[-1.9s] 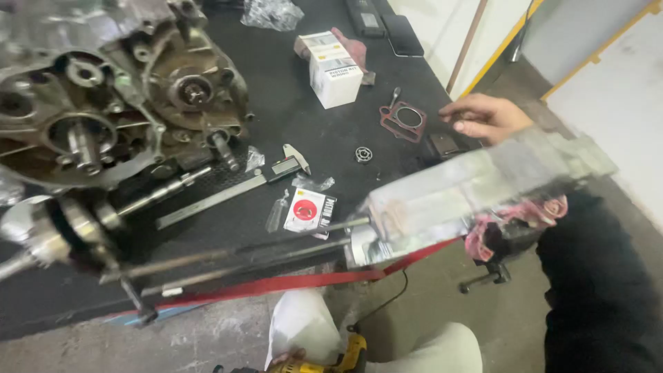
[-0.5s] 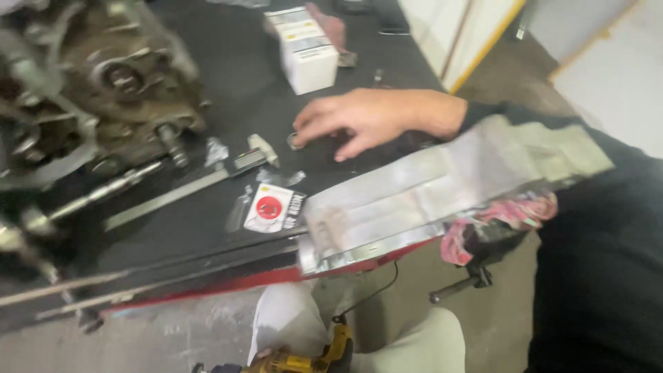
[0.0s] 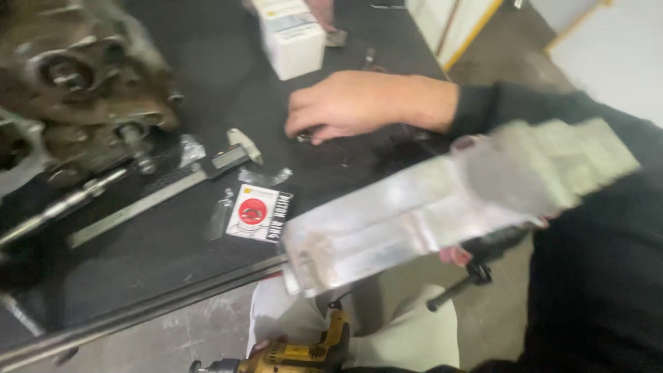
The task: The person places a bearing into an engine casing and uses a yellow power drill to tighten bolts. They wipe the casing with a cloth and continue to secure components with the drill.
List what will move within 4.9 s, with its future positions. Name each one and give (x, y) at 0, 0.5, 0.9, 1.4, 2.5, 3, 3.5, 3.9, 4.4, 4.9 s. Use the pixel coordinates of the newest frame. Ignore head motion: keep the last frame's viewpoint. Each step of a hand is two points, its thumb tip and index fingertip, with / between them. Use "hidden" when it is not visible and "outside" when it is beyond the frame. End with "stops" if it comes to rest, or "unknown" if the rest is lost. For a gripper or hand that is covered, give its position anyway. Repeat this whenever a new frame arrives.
small steel ball bearing: (304, 136) (448, 158) (598, 181) (483, 205) (475, 206) (483, 207) (490, 210) (489, 214) (490, 210) (494, 229)
yellow power drill: hidden (301, 371) outside outside outside outside stops
right hand: (320, 147)/(291, 135) (562, 86)/(561, 75) (644, 227)/(624, 207) (493, 251)/(543, 256) (482, 242)/(525, 244) (486, 239)/(532, 246) (492, 239)/(535, 246) (494, 240)/(539, 244) (507, 241)/(536, 244) (497, 258)/(532, 254)

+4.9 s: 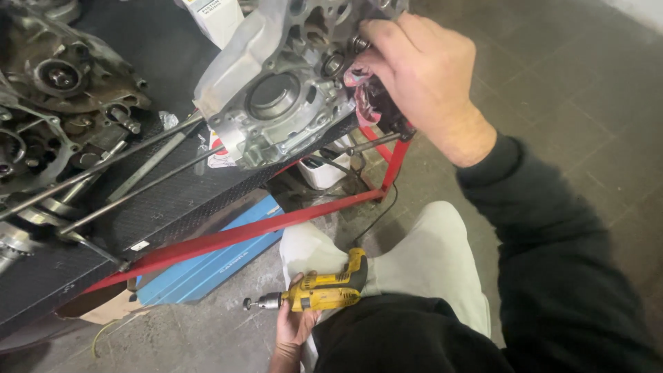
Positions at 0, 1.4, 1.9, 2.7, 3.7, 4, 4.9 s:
small steel ball bearing: (359, 44) (367, 38) (369, 32) (369, 21) (391, 42) (391, 39) hidden
yellow power drill: (323, 292) (332, 296) (339, 298) (349, 300) stops
left hand: (284, 301)/(301, 274) (292, 303)/(309, 276) (310, 308)/(319, 294) (299, 316)/(311, 313) (300, 316)/(308, 318) (297, 317)/(306, 318) (305, 327)/(304, 312)
right hand: (367, 63)/(371, 34) (397, 35)/(389, 6) (385, 27)/(371, 24) (381, 13)/(378, 20) (399, 44)/outside (405, 57)/(410, 15) (418, 47)/(428, 20)

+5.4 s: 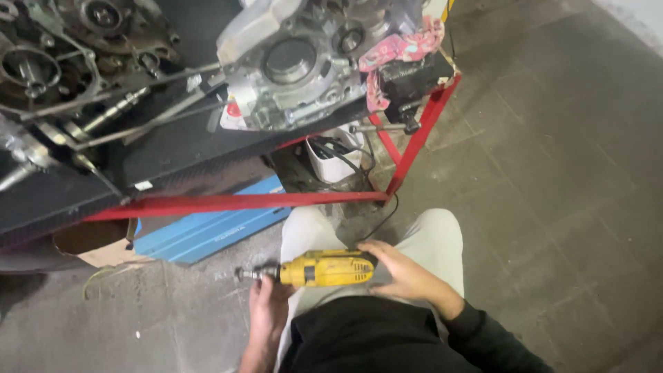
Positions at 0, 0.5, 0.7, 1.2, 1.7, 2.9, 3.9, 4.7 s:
yellow power drill: (326, 269) (441, 249) (491, 230) (501, 171) (497, 160) (480, 151) (480, 152) (476, 149)
left hand: (266, 277)/(277, 268) (406, 221)/(426, 198) (466, 180)/(490, 170) (452, 102)/(490, 108) (446, 90)/(487, 96) (428, 82)/(472, 85) (431, 81)/(475, 86) (421, 79)/(469, 82)
right hand: (375, 296)/(362, 249) (443, 308)/(441, 249) (477, 307)/(471, 250) (499, 251)/(497, 209) (497, 243)/(501, 202) (479, 238)/(479, 206) stops

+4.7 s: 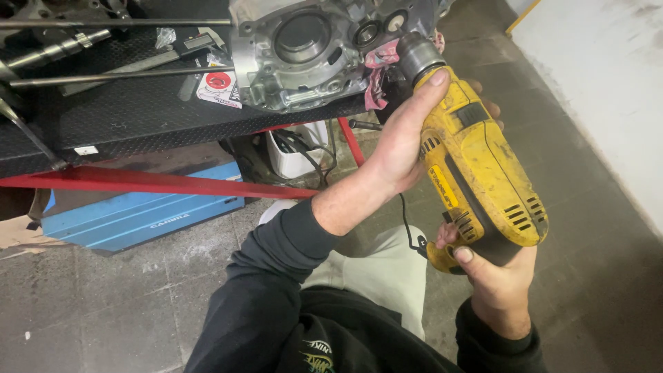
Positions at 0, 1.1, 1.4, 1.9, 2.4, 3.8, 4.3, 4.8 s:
yellow power drill: (474, 163) (468, 165) (467, 166) (470, 162) (467, 162) (462, 165) (461, 164) (467, 165)
right hand: (459, 250)/(466, 217) (443, 253)/(455, 216) (444, 253)/(458, 212) (446, 251)/(461, 211) (445, 250)/(460, 209) (442, 248)/(451, 212) (443, 248)/(449, 213) (451, 247)/(456, 208)

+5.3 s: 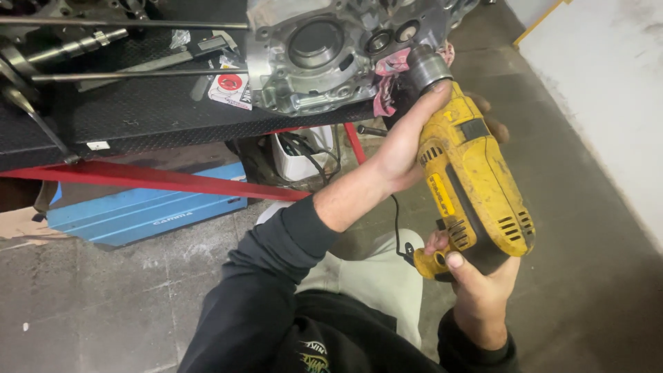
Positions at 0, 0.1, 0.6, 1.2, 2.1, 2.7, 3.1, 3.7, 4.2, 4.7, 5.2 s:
right hand: (451, 255)/(458, 221) (450, 254)/(458, 223) (451, 256)/(456, 228) (449, 256)/(461, 219) (459, 259)/(470, 215) (457, 256)/(472, 214) (459, 255)/(473, 208) (457, 252)/(468, 209) (455, 249)/(462, 213) (446, 251)/(462, 209) (447, 249)/(464, 204)

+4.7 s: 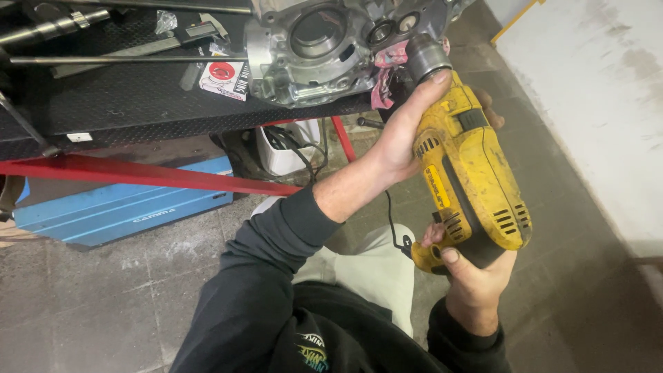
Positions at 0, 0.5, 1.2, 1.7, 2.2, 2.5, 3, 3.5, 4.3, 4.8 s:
right hand: (447, 250)/(461, 208) (448, 248)/(463, 203) (447, 246)/(452, 215) (446, 246)/(448, 220) (445, 243)/(445, 215) (454, 242)/(454, 207) (454, 242)/(454, 205) (454, 244)/(449, 211) (445, 245)/(454, 204) (448, 246)/(455, 203)

